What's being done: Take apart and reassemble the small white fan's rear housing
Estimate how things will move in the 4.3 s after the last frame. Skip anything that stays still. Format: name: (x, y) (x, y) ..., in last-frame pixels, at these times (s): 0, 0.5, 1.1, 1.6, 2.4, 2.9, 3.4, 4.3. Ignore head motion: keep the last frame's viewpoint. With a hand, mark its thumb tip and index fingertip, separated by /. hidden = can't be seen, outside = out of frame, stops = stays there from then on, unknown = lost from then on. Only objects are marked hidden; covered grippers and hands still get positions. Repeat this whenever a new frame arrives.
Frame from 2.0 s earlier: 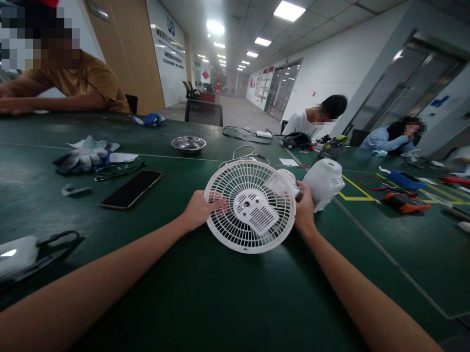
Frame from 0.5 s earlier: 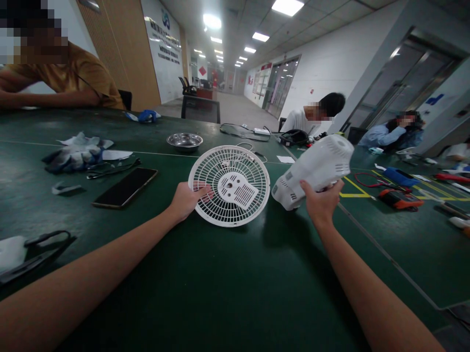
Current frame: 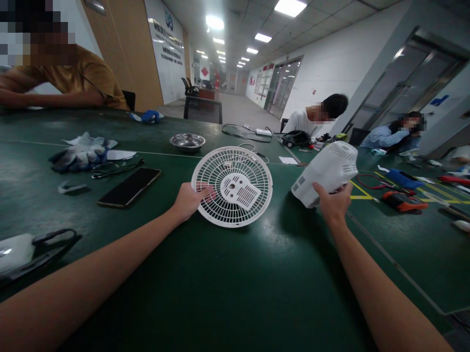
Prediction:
white round fan grille with motor: (232, 187) (232, 187) (232, 187) (233, 187) (242, 193) (238, 208) (232, 215) (232, 219)
small white vented motor cover: hidden hidden hidden (279, 185) (277, 186) (275, 186) (275, 186) (253, 188)
large white fan body housing: (325, 174) (326, 177) (333, 174) (322, 186) stops
right hand: (312, 184)/(335, 180) (323, 182)/(345, 175) (323, 182)/(355, 171) (273, 198)/(286, 187) (267, 197)/(252, 200) (263, 208)/(270, 188) (259, 215)/(265, 194) (259, 206)/(273, 178)

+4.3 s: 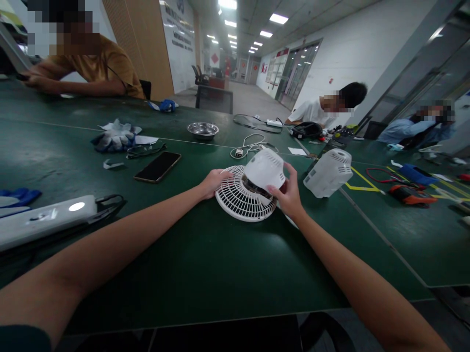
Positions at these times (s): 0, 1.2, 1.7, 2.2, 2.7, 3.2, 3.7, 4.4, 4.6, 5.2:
white round fan grille with motor: (245, 198) (246, 208) stops
small white vented motor cover: (265, 170) (262, 185) (261, 185) (261, 185) (261, 184) (261, 184) (261, 183) (264, 183) (265, 182) (263, 186)
left hand: (233, 175)/(233, 170) (246, 180)/(247, 174) (247, 181)/(248, 176) (249, 190)/(250, 178) (255, 209)/(253, 159) (255, 208)/(256, 162) (254, 206)/(256, 162) (258, 201)/(255, 160) (258, 198)/(255, 162) (254, 202)/(256, 178)
right hand: (270, 185)/(283, 163) (268, 201)/(269, 171) (267, 203)/(268, 171) (262, 201)/(271, 169) (268, 206)/(272, 170) (268, 208)/(269, 173) (267, 208)/(268, 174) (261, 207)/(273, 170) (265, 201)/(278, 166) (264, 204)/(273, 166)

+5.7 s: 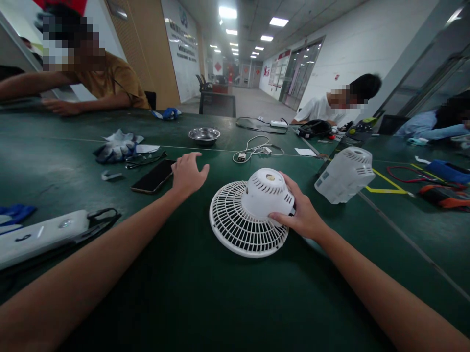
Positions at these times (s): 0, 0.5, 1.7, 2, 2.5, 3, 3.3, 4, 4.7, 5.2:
black smartphone: (154, 177) (177, 168) (206, 167) (208, 164) (203, 162) (191, 164) (186, 168) (177, 164) (172, 164) (172, 164)
left hand: (208, 166)/(201, 156) (188, 174)/(166, 163) (207, 170)/(213, 159) (208, 174)/(208, 156) (208, 173)/(206, 153) (191, 160)/(200, 163) (185, 160)/(182, 166) (184, 174)/(164, 154) (221, 180)/(209, 191) (228, 182)/(215, 194)

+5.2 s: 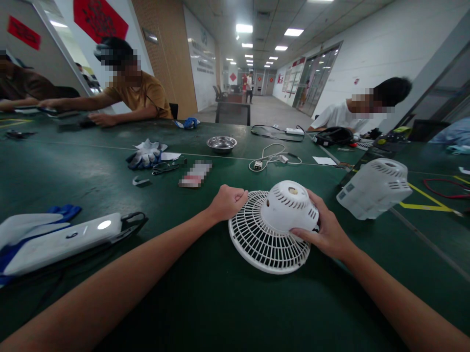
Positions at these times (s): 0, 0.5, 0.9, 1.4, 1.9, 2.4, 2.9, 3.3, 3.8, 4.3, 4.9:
white round fan grille with motor: (268, 236) (268, 236) (268, 236) (268, 236) (268, 236) (268, 236) (268, 236) (268, 236) (268, 236) (268, 236) (291, 200)
small white vented motor cover: (289, 208) (290, 208) (290, 208) (290, 208) (290, 208) (288, 207) (288, 209) (286, 210) (286, 210) (288, 207) (315, 186)
black smartphone: (196, 174) (196, 174) (196, 174) (197, 173) (195, 182) (189, 183) stops
left hand: (248, 192)/(234, 204) (244, 195)/(233, 204) (229, 181)/(227, 184) (201, 182)/(188, 161) (202, 184)/(195, 162) (249, 186)/(249, 169) (278, 231)/(279, 195) (276, 231)/(276, 181) (278, 238)/(281, 187) (279, 229)/(276, 186) (249, 186)/(254, 179)
right hand: (292, 228)/(300, 187) (292, 228)/(301, 187) (292, 228)/(300, 187) (292, 228)/(300, 187) (292, 227)/(300, 186) (291, 229)/(299, 188) (292, 234)/(292, 193) (289, 236)/(301, 186) (296, 241)/(296, 195) (284, 231)/(300, 187) (317, 200)/(310, 188)

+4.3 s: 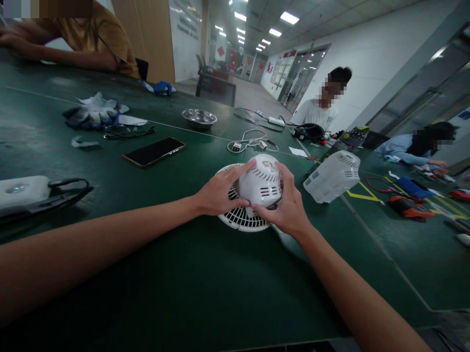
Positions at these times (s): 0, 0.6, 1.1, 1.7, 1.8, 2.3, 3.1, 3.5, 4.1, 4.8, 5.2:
white round fan grille with motor: (246, 209) (266, 173) (252, 185) (246, 181) (246, 181) (248, 182) (247, 181) (247, 181) (251, 181) (256, 183) (244, 191)
small white vented motor cover: (261, 182) (289, 165) (290, 174) (300, 181) stops
large white fan body housing: (333, 177) (333, 177) (333, 177) (336, 176) (334, 176) (345, 154) (344, 173) (353, 166) (338, 177) stops
left hand: (251, 203)/(253, 161) (225, 159)/(231, 154) (233, 169)/(231, 171) (230, 168)/(228, 168) (230, 169)/(228, 168) (231, 167)/(229, 168) stops
right hand: (255, 205)/(275, 162) (289, 177)/(284, 168) (290, 177)/(295, 168) (328, 179)/(357, 174) (324, 180)/(348, 179) (329, 161)/(354, 163) (347, 171)/(369, 170) (337, 171)/(375, 165) (282, 178)/(291, 170) (278, 184)/(288, 167) (275, 186)/(284, 167)

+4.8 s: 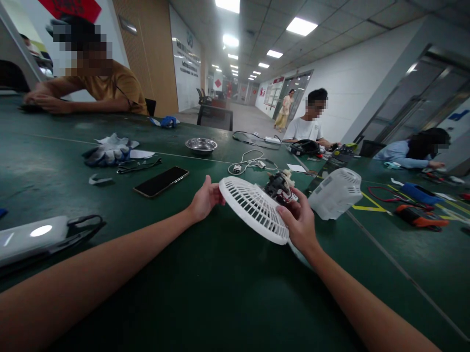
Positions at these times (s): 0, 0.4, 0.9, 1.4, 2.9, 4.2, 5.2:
white round fan grille with motor: (256, 207) (245, 214) (246, 215) (245, 220) (231, 262) (231, 262) (237, 235)
small white vented motor cover: (300, 199) (300, 199) (289, 187) (262, 198) (249, 220) (246, 215) (250, 207)
right hand: (276, 206)/(285, 188) (275, 207)/(282, 188) (302, 190)/(289, 187) (267, 215)/(277, 183) (250, 249)/(257, 196) (253, 251)/(254, 200) (250, 234)/(265, 188)

